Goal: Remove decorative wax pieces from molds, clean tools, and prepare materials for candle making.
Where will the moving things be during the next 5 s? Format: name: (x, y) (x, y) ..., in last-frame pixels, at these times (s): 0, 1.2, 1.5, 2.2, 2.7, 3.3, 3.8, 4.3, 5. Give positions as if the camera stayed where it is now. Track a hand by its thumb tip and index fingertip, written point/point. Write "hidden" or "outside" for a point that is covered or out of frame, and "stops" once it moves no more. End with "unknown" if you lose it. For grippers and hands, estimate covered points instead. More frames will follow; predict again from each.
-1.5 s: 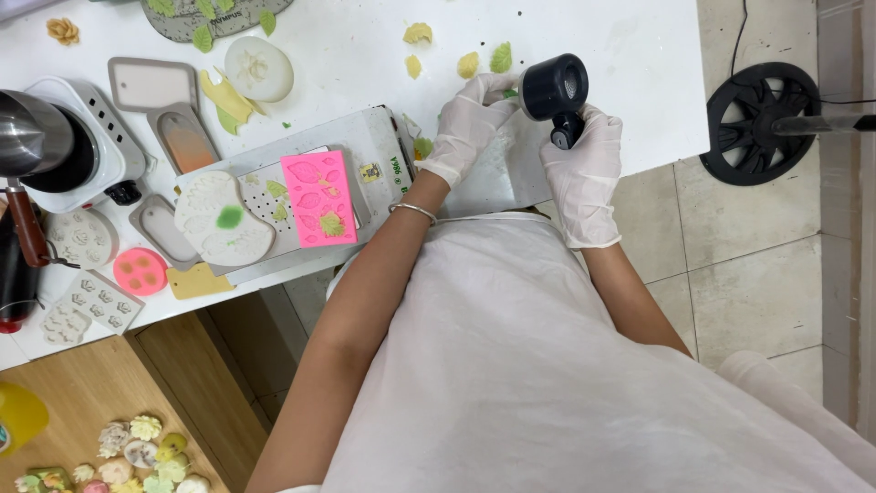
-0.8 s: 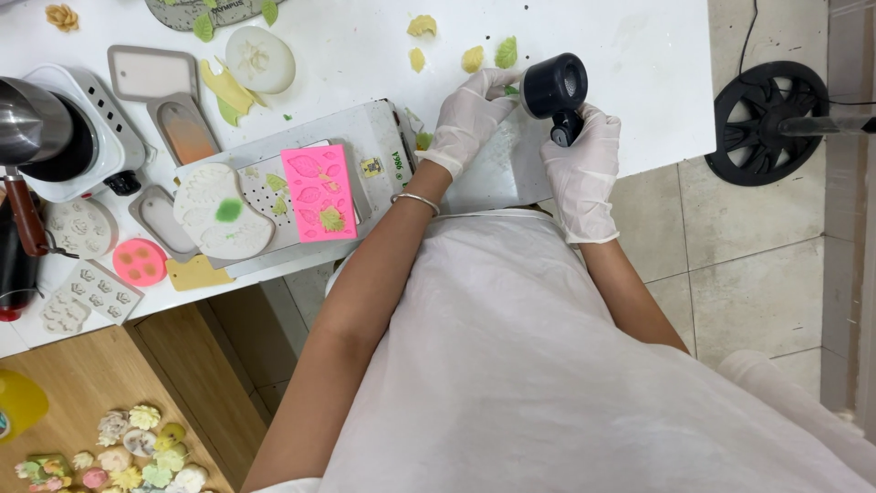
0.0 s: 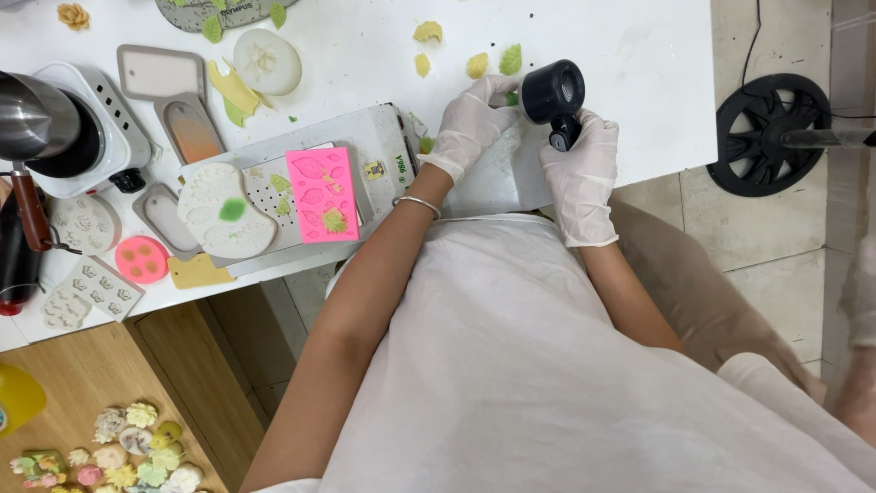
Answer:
curled green wax leaf: (511, 99) (508, 109) (511, 109) (505, 106) (500, 103) stops
left hand: (515, 112)/(512, 83) (510, 130)/(519, 86) (513, 129)/(524, 86) (509, 128)/(508, 88) (499, 121)/(493, 86) (498, 124)/(491, 84) (499, 124)/(492, 85) (498, 125)/(496, 87) (499, 129)/(499, 90)

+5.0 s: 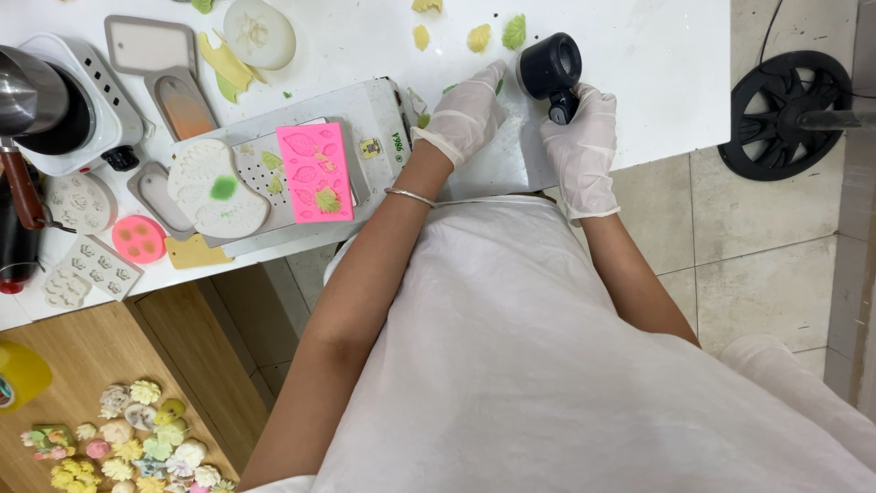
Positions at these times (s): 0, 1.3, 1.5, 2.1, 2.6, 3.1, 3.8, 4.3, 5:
dark handheld mini fan: (556, 88) (556, 87) (558, 87) (593, 80) (625, 72) (615, 76) (605, 78) (598, 77) (483, 139)
white silicone leaf mold: (216, 190) (216, 190) (216, 190) (216, 190) (216, 190) (216, 190) (211, 188) (234, 181) (198, 189)
curled green wax leaf: (498, 85) (501, 83) (495, 82) (475, 77) stops
veined green wax leaf: (223, 188) (223, 188) (223, 188) (223, 188) (223, 188) (223, 188) (223, 185) (243, 173) (221, 183)
left hand: (499, 111)/(501, 70) (501, 111)/(501, 67) (502, 107)/(499, 61) (453, 66)/(449, 51) (124, 186)/(129, 157) (201, 189)/(167, 169) (188, 191)/(189, 187) (212, 197)/(222, 155) (194, 215)/(206, 172)
right hand: (552, 120)/(568, 89) (551, 118)/(568, 87) (553, 119)/(569, 89) (579, 112)/(601, 87) (589, 98)/(622, 87) (565, 104)/(604, 92) (567, 101)/(584, 100) (567, 103)/(599, 88) (231, 209)/(209, 154)

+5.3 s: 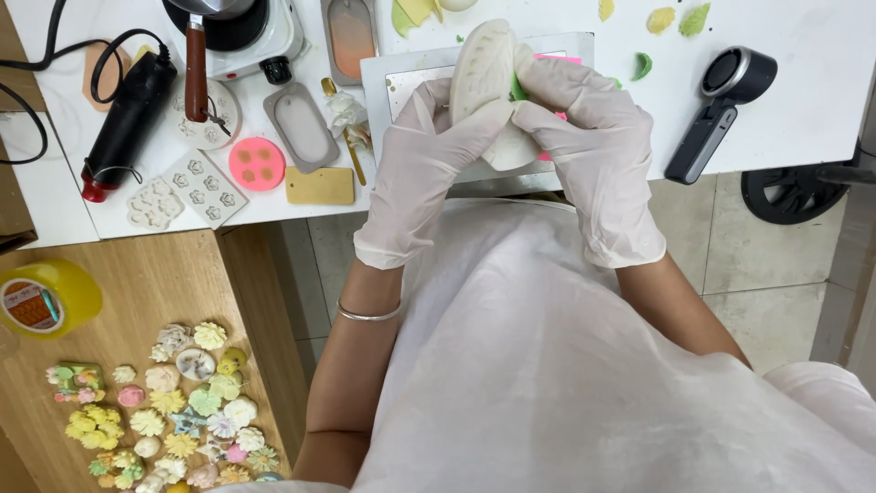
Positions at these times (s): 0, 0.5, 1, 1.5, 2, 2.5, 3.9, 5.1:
white silicone leaf mold: (490, 93) (488, 79) (478, 79) (477, 90) (443, 96) stops
veined green wax leaf: (517, 88) (521, 82) (512, 80) (532, 55) (568, 47) (587, 100) (685, 53) outside
left hand: (496, 115)/(482, 82) (486, 115)/(474, 79) (476, 120)/(464, 82) (458, 101)/(450, 75) (442, 104)/(386, 49) (626, 119)/(637, 50) (697, 82)/(703, 21) outside/(736, 33)
right hand: (520, 114)/(530, 71) (504, 107)/(526, 40) (503, 98)/(512, 42) (549, 52)/(525, 46) (602, 32)/(548, 43) (622, 82)/(581, 80) (701, 41)/(642, 47) outside/(786, 30)

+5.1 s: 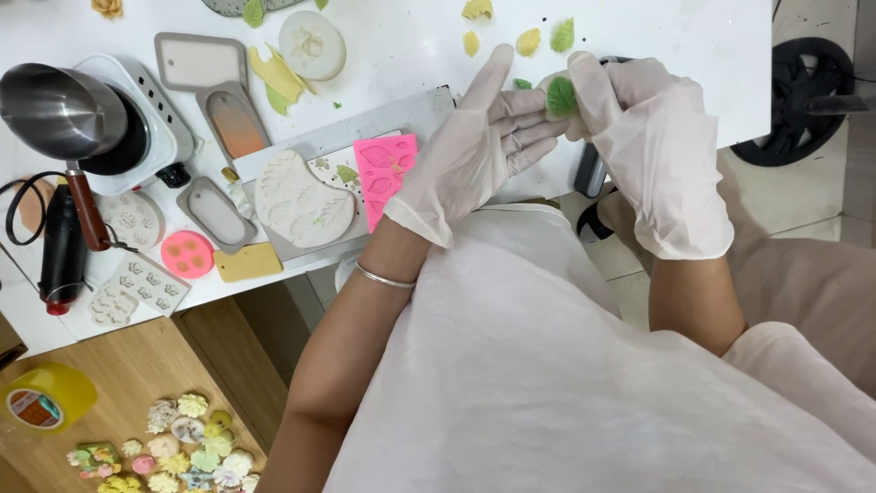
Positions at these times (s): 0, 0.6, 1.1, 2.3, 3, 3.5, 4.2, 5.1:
dark handheld mini fan: (593, 167) (593, 167) (608, 104) (612, 87) (623, 91) (632, 156) (620, 160) (612, 160)
veined green wax leaf: (560, 96) (553, 88) (549, 83) (551, 69) (556, 153) (555, 144) (553, 132) (553, 139)
left hand: (497, 56)/(552, 96) (586, 57)/(600, 76) (549, 51)/(571, 67) (513, 28)/(558, 65) (529, 24)/(553, 48) (543, 140)/(548, 129) (549, 147)/(541, 128) (544, 157)/(552, 123)
right hand: (576, 60)/(569, 113) (675, 39)/(637, 67) (583, 121)/(608, 115) (590, 104)/(621, 83) (595, 111)/(625, 94) (612, 169)/(633, 168) (602, 172)/(624, 170) (602, 177)/(619, 166)

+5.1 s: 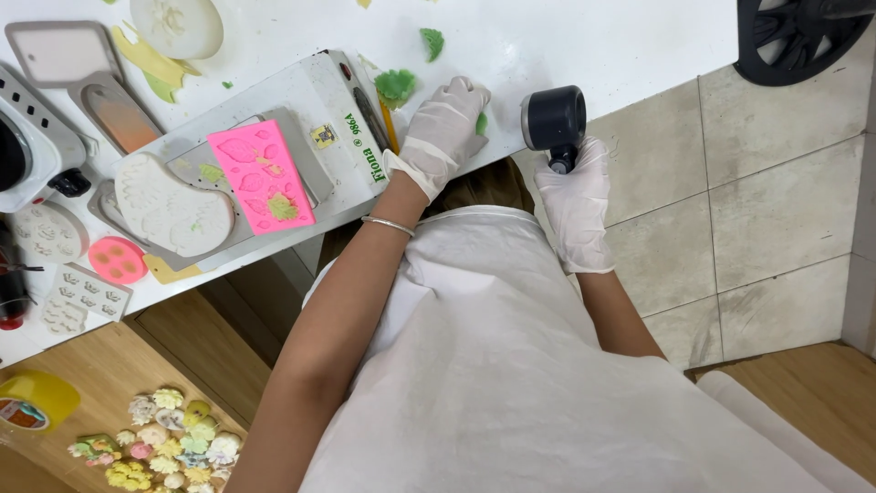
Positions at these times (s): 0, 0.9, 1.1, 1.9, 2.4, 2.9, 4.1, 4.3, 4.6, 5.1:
dark handheld mini fan: (557, 136) (557, 137) (557, 137) (551, 134) (571, 90) (468, 90) (368, 138) (356, 125) (366, 112) (398, 87)
veined green wax leaf: (480, 123) (480, 126) (479, 127) (472, 122) (418, 113) (285, 150) (247, 121) (220, 101) (220, 92) (241, 62)
left hand: (479, 141)/(483, 101) (478, 144)/(483, 106) (476, 141)/(481, 110) (476, 130)/(476, 116) (428, 29)/(433, 78) (307, 13)/(384, 4) outside outside (269, 0)/outside outside
right hand: (540, 162)/(558, 148) (538, 159)/(559, 149) (538, 158)/(559, 149) (533, 153)/(555, 142) (533, 118)/(564, 96) (450, 117)/(477, 101) (359, 153)/(371, 140) (356, 145)/(354, 145) (382, 143)/(367, 141) (396, 115)/(398, 106)

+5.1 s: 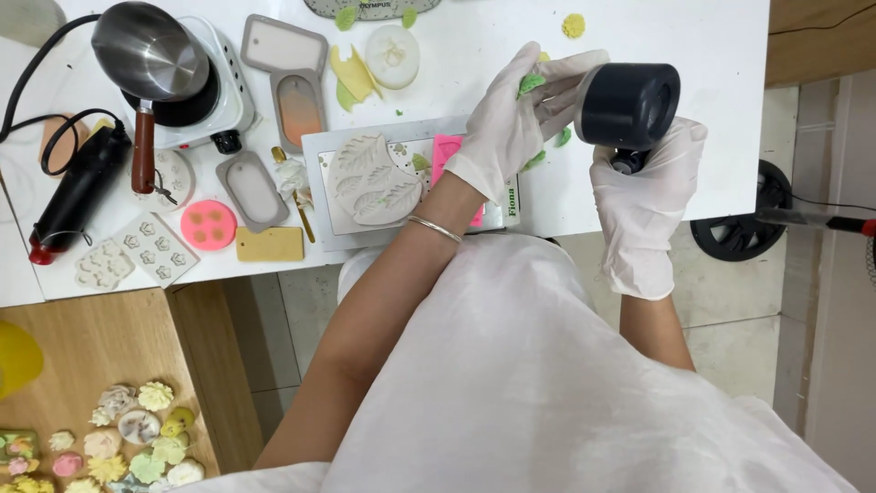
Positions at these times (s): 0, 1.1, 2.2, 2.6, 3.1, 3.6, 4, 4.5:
dark handheld mini fan: (627, 126) (616, 136) (653, 127) (668, 157) (659, 158) (653, 149) (651, 152) (649, 142)
veined green wax leaf: (530, 84) (534, 109) (576, 119) (606, 154) (588, 155) (581, 156) (590, 161) (577, 142)
left hand: (531, 52)/(574, 63) (537, 50)/(595, 51) (586, 66)/(634, 67) (602, 111)/(631, 117) (586, 129)/(608, 139) (580, 123)/(602, 134) (580, 132)/(595, 145) (580, 117)/(594, 130)
right hand: (606, 147)/(627, 135) (608, 148)/(628, 132) (635, 151)/(658, 136) (660, 170)/(676, 165) (648, 173)/(661, 169) (645, 167)/(655, 157) (642, 168)/(652, 158) (642, 159)/(654, 148)

